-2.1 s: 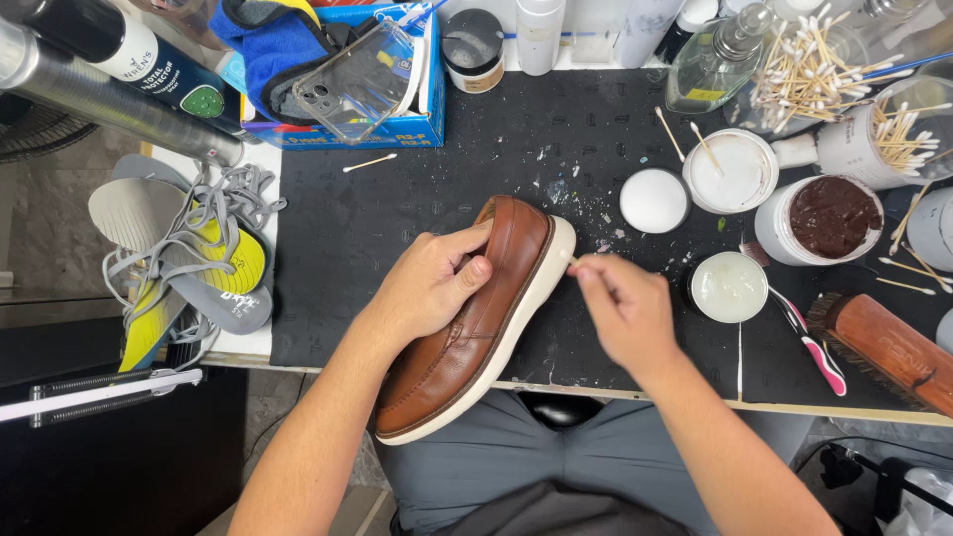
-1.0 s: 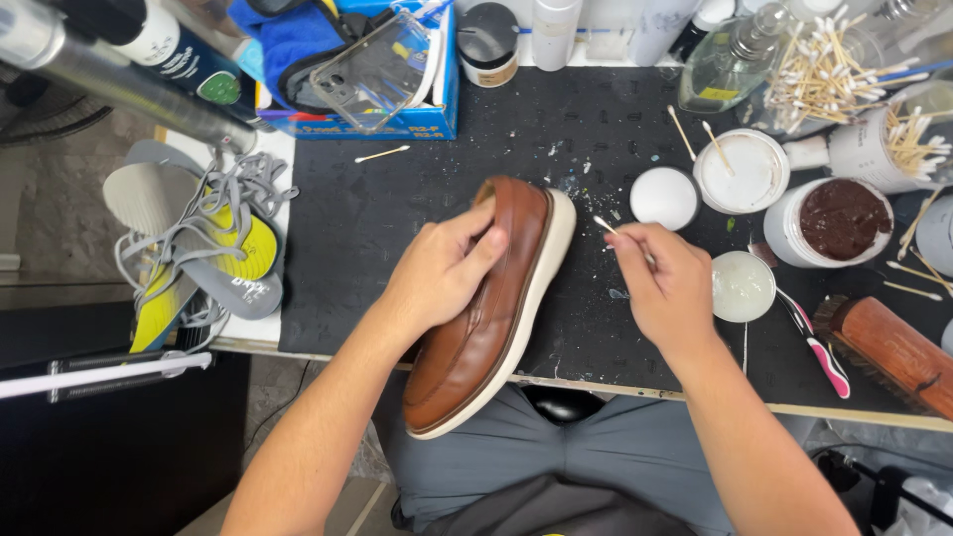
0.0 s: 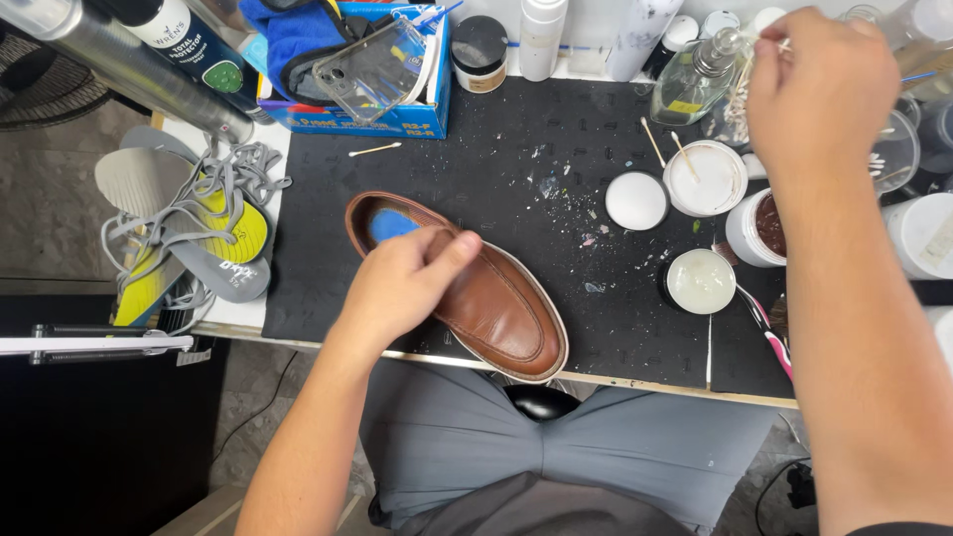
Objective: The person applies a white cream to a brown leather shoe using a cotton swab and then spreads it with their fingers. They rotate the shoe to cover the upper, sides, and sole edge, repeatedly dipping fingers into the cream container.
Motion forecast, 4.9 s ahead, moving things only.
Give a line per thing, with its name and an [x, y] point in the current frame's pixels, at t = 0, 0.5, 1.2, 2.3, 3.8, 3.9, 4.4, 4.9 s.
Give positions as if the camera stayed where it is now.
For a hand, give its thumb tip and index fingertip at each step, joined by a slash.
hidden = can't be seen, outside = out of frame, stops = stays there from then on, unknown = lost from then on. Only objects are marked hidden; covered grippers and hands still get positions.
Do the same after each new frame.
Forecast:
brown leather loafer with white sole: [462, 287] [445, 264] [455, 261] [460, 260] [453, 276] [456, 272] [461, 268] [462, 265]
wooden cotton swab: [768, 40] [598, 297] [604, 295] [590, 302] [605, 310] [608, 311] [594, 315] [593, 314]
left hand: [470, 245]/[448, 266] [402, 197]/[407, 251] [442, 216]/[445, 235] [469, 236]/[433, 223] [461, 324]/[423, 246] [468, 327]/[426, 246] stops
right hand: [770, 56]/[774, 51] [598, 306]/[593, 297] [604, 300]/[601, 290] [591, 304]/[585, 298] [601, 313]/[595, 305] [603, 309]/[599, 304] [592, 320]/[590, 311] [595, 322]/[594, 311]

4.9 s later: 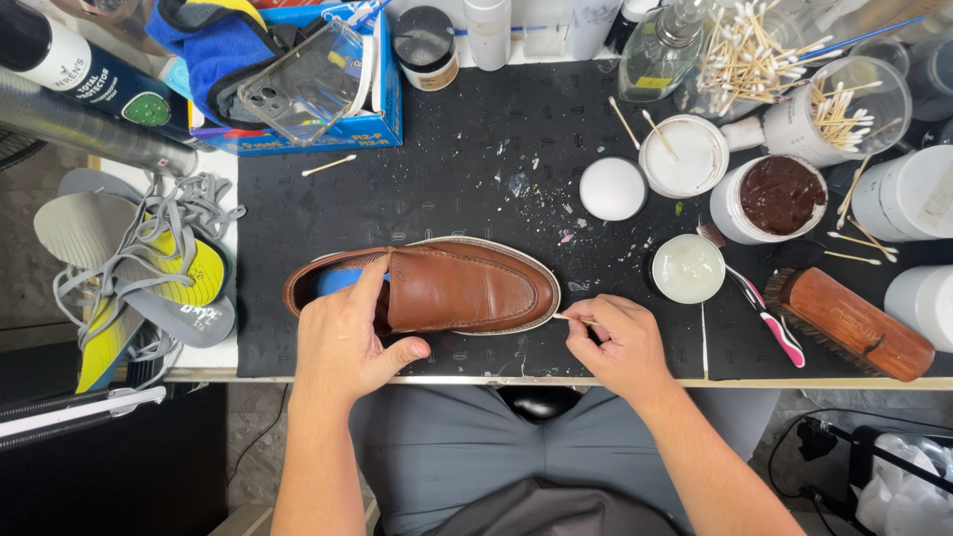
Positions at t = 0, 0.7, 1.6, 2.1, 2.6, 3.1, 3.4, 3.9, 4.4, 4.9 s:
brown leather loafer with white sole: [423, 287] [427, 268] [428, 264] [431, 267] [460, 261] [455, 253] [455, 252] [461, 256] [449, 270] [453, 273]
wooden cotton swab: [572, 317] [592, 297] [503, 322] [540, 335] [517, 328] [443, 331] [444, 324] [468, 313] [778, 280] [832, 236]
left hand: [432, 356]/[388, 264] [342, 171]/[390, 251] [332, 166]/[395, 224] [312, 180]/[412, 250] [317, 169]/[438, 241] [334, 174]/[439, 232] [338, 176]/[440, 232] [342, 178]/[443, 243] [418, 302]/[414, 263] [470, 333]/[439, 285]
right hand: [575, 324]/[572, 314] [595, 302]/[589, 286] [508, 325]/[510, 315] [546, 337]/[548, 327] [525, 333]/[529, 321] [456, 330]/[458, 318] [464, 321]/[462, 311] [477, 317]/[474, 309] [780, 304]/[786, 302] [691, 305]/[697, 266]

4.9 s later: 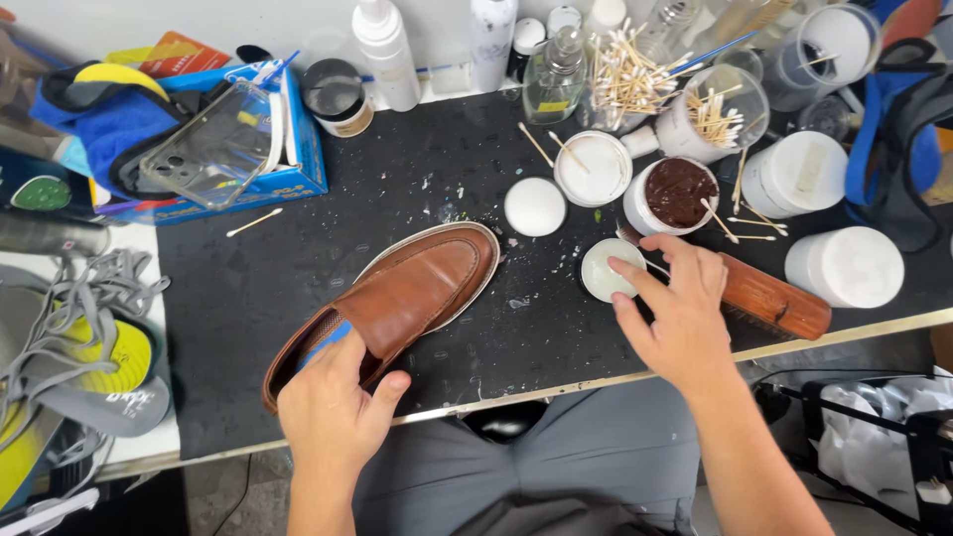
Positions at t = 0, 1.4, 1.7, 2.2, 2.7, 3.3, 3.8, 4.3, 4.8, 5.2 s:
brown leather loafer with white sole: [387, 313] [412, 347] [415, 345] [410, 343] [409, 330] [421, 348] [407, 335] [408, 336] [407, 334] [418, 328]
left hand: [411, 370]/[376, 327] [498, 443]/[418, 393] [510, 444]/[408, 374] [490, 432]/[390, 355] [482, 405]/[389, 336] [523, 433]/[401, 375] [495, 422]/[374, 345] [491, 415]/[381, 337] [489, 421]/[392, 342] [406, 404]/[358, 356]
right hand: [618, 302]/[616, 266] [469, 370]/[463, 315] [462, 370]/[451, 309] [489, 370]/[480, 319] [471, 360]/[468, 304] [490, 331]/[486, 282] [478, 350]/[476, 289] [458, 365]/[464, 300] [467, 326]/[465, 274] [581, 298]/[581, 261]

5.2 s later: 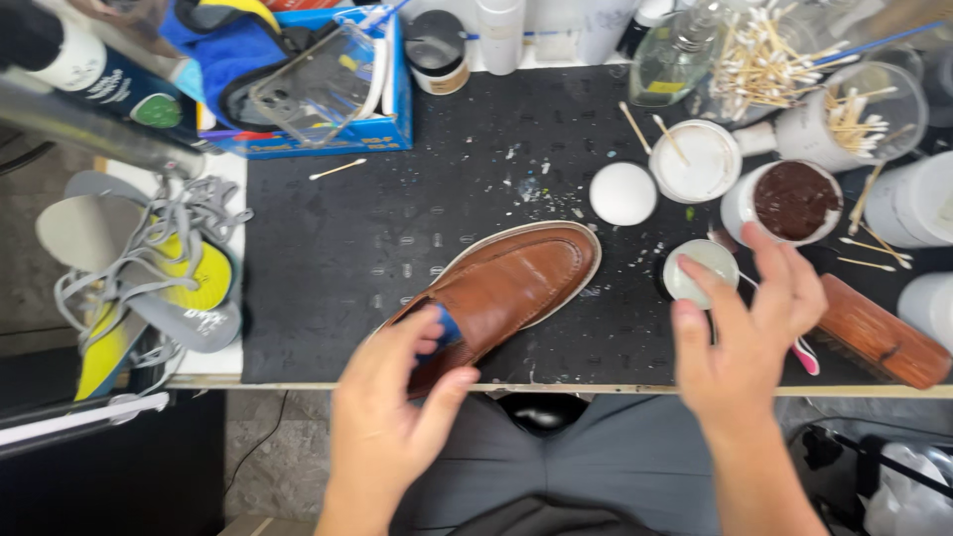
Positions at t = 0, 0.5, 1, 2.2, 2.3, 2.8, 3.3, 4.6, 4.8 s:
brown leather loafer with white sole: [484, 301] [484, 301] [483, 284] [505, 299] [505, 297] [505, 301] [508, 295] [507, 289] [492, 285]
left hand: [471, 374]/[431, 317] [426, 353]/[433, 339] [378, 340]/[487, 275] [408, 401]/[509, 294] [410, 399]/[505, 298] [417, 403]/[513, 300] [410, 396]/[514, 299] [408, 355]/[516, 268] [392, 308]/[500, 256]
right hand: [668, 305]/[677, 266] [685, 322]/[695, 284] [618, 336]/[606, 284] [594, 349]/[594, 308] [665, 322]/[676, 282] [634, 353]/[632, 299] [545, 363]/[538, 303] [541, 353]/[539, 280] [529, 352]/[529, 283]

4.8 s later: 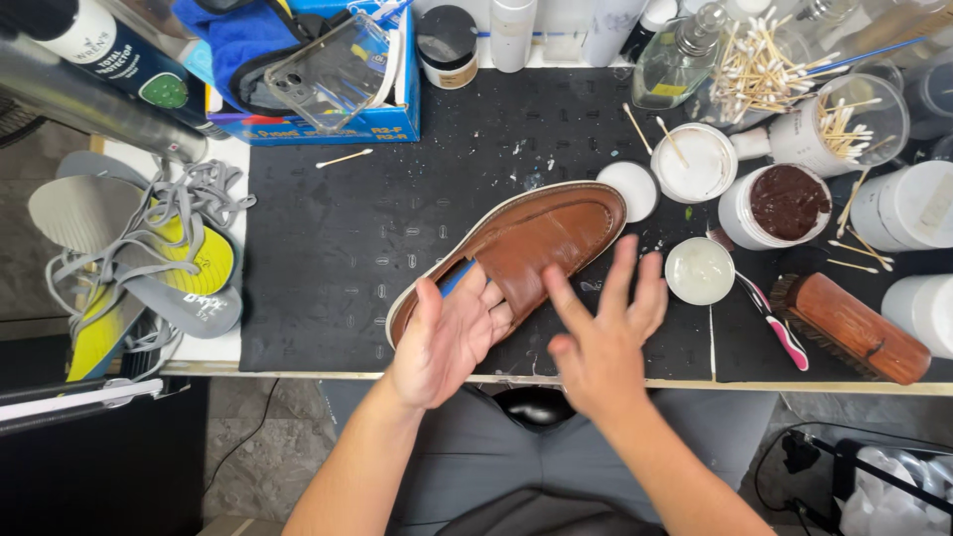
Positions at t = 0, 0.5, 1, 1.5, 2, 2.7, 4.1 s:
brown leather loafer with white sole: [509, 265] [536, 296] [524, 303] [519, 300] [518, 297] [523, 290] [519, 287]
left hand: [415, 278]/[517, 237] [461, 207]/[552, 287] [490, 198]/[550, 300] [492, 189]/[549, 296] [493, 193]/[544, 301] [485, 196]/[540, 289] [488, 183]/[547, 294]
right hand: [544, 333]/[543, 267] [710, 326]/[720, 284] [602, 379]/[597, 317] [542, 360]/[510, 306] [536, 367]/[498, 318] [554, 362]/[529, 301] [525, 359]/[512, 283]

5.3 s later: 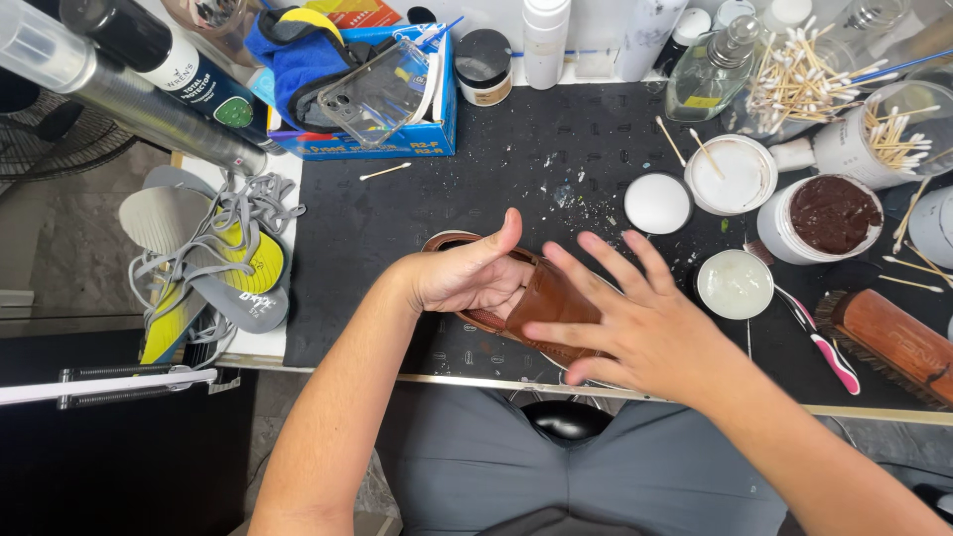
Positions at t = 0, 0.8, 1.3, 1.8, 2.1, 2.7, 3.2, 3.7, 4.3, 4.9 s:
brown leather loafer with white sole: [536, 302] [533, 302] [546, 310] [544, 304] [529, 276] [516, 299] [518, 304] [519, 313] [534, 314] [539, 318]
left hand: [511, 210]/[569, 302] [507, 206]/[569, 301] [527, 223]/[538, 322] [498, 219]/[561, 310] [425, 366]/[514, 285] [522, 425]/[538, 315] [531, 431]/[541, 325] [552, 447]/[546, 383] [569, 440]/[574, 327] [527, 405]/[557, 326]
right hand: [564, 385]/[525, 330] [535, 384]/[507, 328] [637, 414]/[605, 354] [610, 394]/[593, 321] [700, 381]/[702, 327] [710, 318]/[743, 282] [644, 326]/[654, 279] [587, 296]/[598, 243] [574, 338]/[575, 287] [707, 323]/[733, 285]

